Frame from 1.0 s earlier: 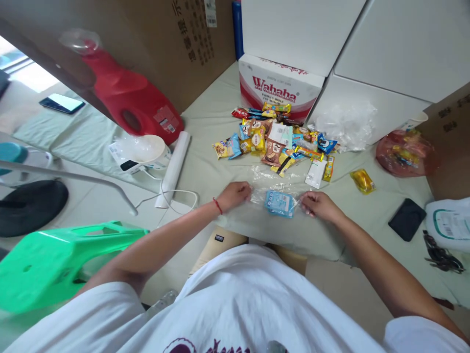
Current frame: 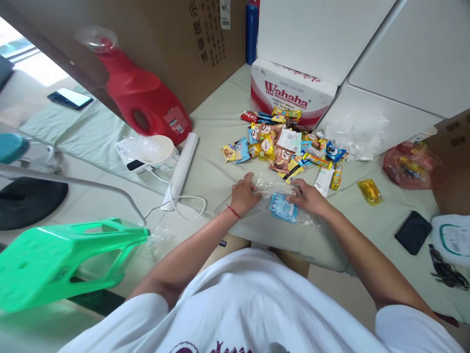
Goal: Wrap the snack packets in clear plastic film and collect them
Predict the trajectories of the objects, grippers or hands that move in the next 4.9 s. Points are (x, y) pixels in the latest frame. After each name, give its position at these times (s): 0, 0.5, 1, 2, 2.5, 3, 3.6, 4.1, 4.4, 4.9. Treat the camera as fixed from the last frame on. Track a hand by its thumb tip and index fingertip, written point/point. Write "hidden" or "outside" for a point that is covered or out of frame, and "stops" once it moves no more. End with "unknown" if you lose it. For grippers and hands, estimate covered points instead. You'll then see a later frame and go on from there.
light blue snack packet: (283, 207) (278, 206) (286, 208) (296, 212) (353, 181) (397, 156) (405, 164) stops
clear plastic film sheet: (276, 198) (272, 206) (292, 209) (298, 213) (356, 180) (397, 156) (405, 164) stops
clear plastic film sheet: hidden hidden hidden hidden hidden hidden hidden hidden (281, 203) (296, 215)
left hand: (258, 194)/(255, 177) (252, 194)/(256, 192) (282, 206)/(287, 207) (297, 237)/(302, 232) (262, 215)/(272, 214) (254, 212)/(259, 210) (252, 215)/(260, 212) (253, 211)/(256, 213) (283, 203)/(278, 209) (284, 217)/(273, 220)
right hand: (288, 198)/(289, 188) (286, 227)/(273, 218) (288, 229)/(280, 225) (312, 220)/(300, 213) unknown

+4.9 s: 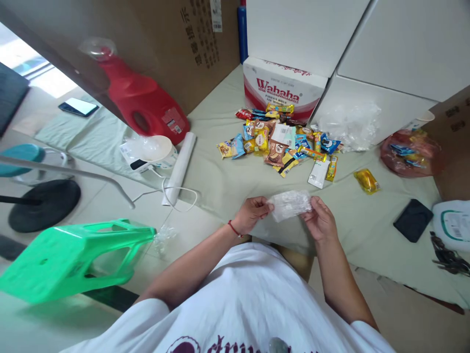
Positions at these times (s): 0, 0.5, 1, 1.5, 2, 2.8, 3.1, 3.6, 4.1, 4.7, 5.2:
clear plastic film sheet: (289, 204) (276, 209) (273, 209) (263, 198) (263, 197) (251, 207) (250, 205) (253, 208) (263, 203) (274, 201) (285, 190)
left hand: (276, 205)/(267, 210) (268, 198)/(264, 205) (258, 201)/(267, 207) (264, 190)/(259, 199) (252, 178)/(250, 189) (259, 203)/(257, 204) (257, 201)/(254, 202) (260, 201)/(259, 205) (245, 194)/(241, 198) (249, 188)/(243, 193) (256, 191)/(248, 195)
right hand: (309, 200)/(311, 204) (285, 218)/(282, 210) (288, 198)/(289, 203) (270, 210)/(265, 203) (297, 228)/(291, 224) (260, 202)/(261, 203) (253, 216)/(261, 208) (266, 206)/(267, 209) (302, 205)/(303, 206) (293, 219)/(299, 189) (305, 152)/(309, 154)

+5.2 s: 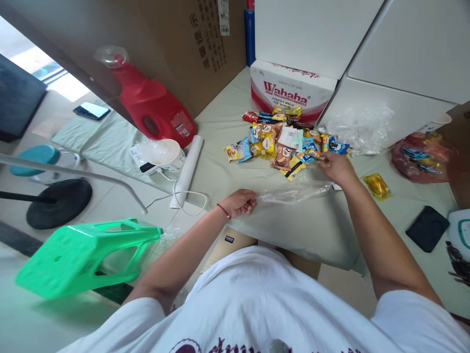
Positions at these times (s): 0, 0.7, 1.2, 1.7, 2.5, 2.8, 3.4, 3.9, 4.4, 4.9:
clear plastic film sheet: (294, 196) (292, 204) (286, 203) (283, 213) (290, 212) (283, 217) stops
light blue snack packet with barcode: (244, 149) (244, 149) (244, 149) (244, 149) (244, 149) (244, 149) (245, 149) (290, 179) (281, 203) (280, 204)
left hand: (262, 195)/(254, 198) (257, 192)/(251, 195) (260, 195)/(254, 199) (248, 194)/(246, 192) (269, 197)/(266, 181) (269, 207)/(264, 188) (267, 203)/(265, 186) (265, 197)/(267, 183) (262, 198)/(262, 184) (261, 199)/(262, 184)
right hand: (314, 157)/(318, 158) (320, 228)/(311, 226) (277, 219)/(270, 216) (260, 242)/(256, 241) unknown

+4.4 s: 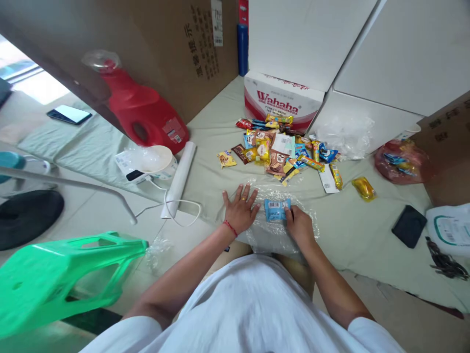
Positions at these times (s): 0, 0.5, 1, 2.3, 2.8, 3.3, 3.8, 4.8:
clear plastic film sheet: (279, 220) (279, 220) (279, 220) (273, 206) (277, 206) (273, 207) (270, 205) (278, 210)
light blue and white snack packet: (302, 150) (300, 149) (297, 184) (271, 210) (278, 208) (274, 210) (275, 210) (280, 213)
left hand: (258, 204)/(258, 190) (258, 206)/(258, 191) (258, 206)/(258, 191) (262, 216)/(266, 218) (262, 196)/(259, 206) (256, 197)/(255, 206) (248, 195)/(247, 197) (273, 219)/(277, 212)
right hand: (287, 208)/(288, 215) (297, 162)/(293, 159) (302, 173)/(296, 175) (275, 214)/(269, 214) (282, 203)/(275, 213) (282, 211)/(274, 214) (276, 203)/(271, 206) (287, 198)/(279, 181)

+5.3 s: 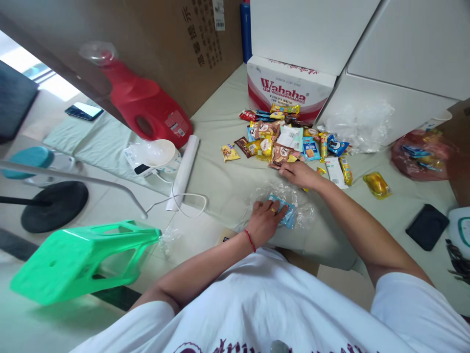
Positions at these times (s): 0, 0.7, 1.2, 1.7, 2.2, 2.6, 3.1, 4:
light blue snack packet with barcode: (283, 212) (281, 214) (282, 213) (281, 212) (279, 212) (275, 208) (275, 211) (284, 208)
left hand: (278, 216)/(286, 207) (276, 215)/(284, 205) (274, 215)/(284, 205) (276, 215)/(284, 205) (276, 217)/(284, 206) (273, 216)/(272, 219) (251, 189)/(250, 190) (280, 207)/(269, 198)
right hand: (280, 172)/(281, 177) (308, 226)/(308, 226) (322, 219)/(321, 207) (326, 216)/(326, 205) (283, 180)/(280, 182) (280, 222)/(266, 211) (278, 222)/(264, 216) (302, 208)/(304, 204)

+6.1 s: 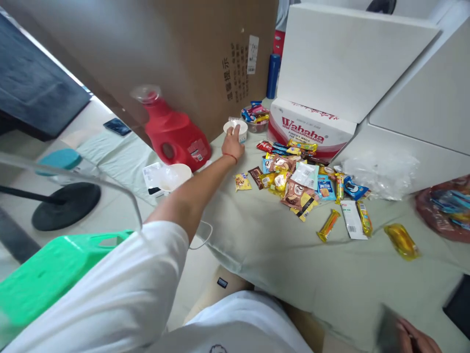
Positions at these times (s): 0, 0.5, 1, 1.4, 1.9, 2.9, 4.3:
small white paper bowl: (236, 130) (274, 185) (273, 246) (265, 237) (252, 243) hidden outside
crumpled plastic wad: (235, 124) (275, 178) (306, 171) (326, 167) (313, 157) (313, 157) hidden
left hand: (242, 146)/(241, 133) (268, 198)/(272, 201) (276, 257)/(276, 261) (270, 251)/(272, 257) (267, 259)/(269, 267) (269, 238)/(274, 239) (282, 152)/(280, 155)

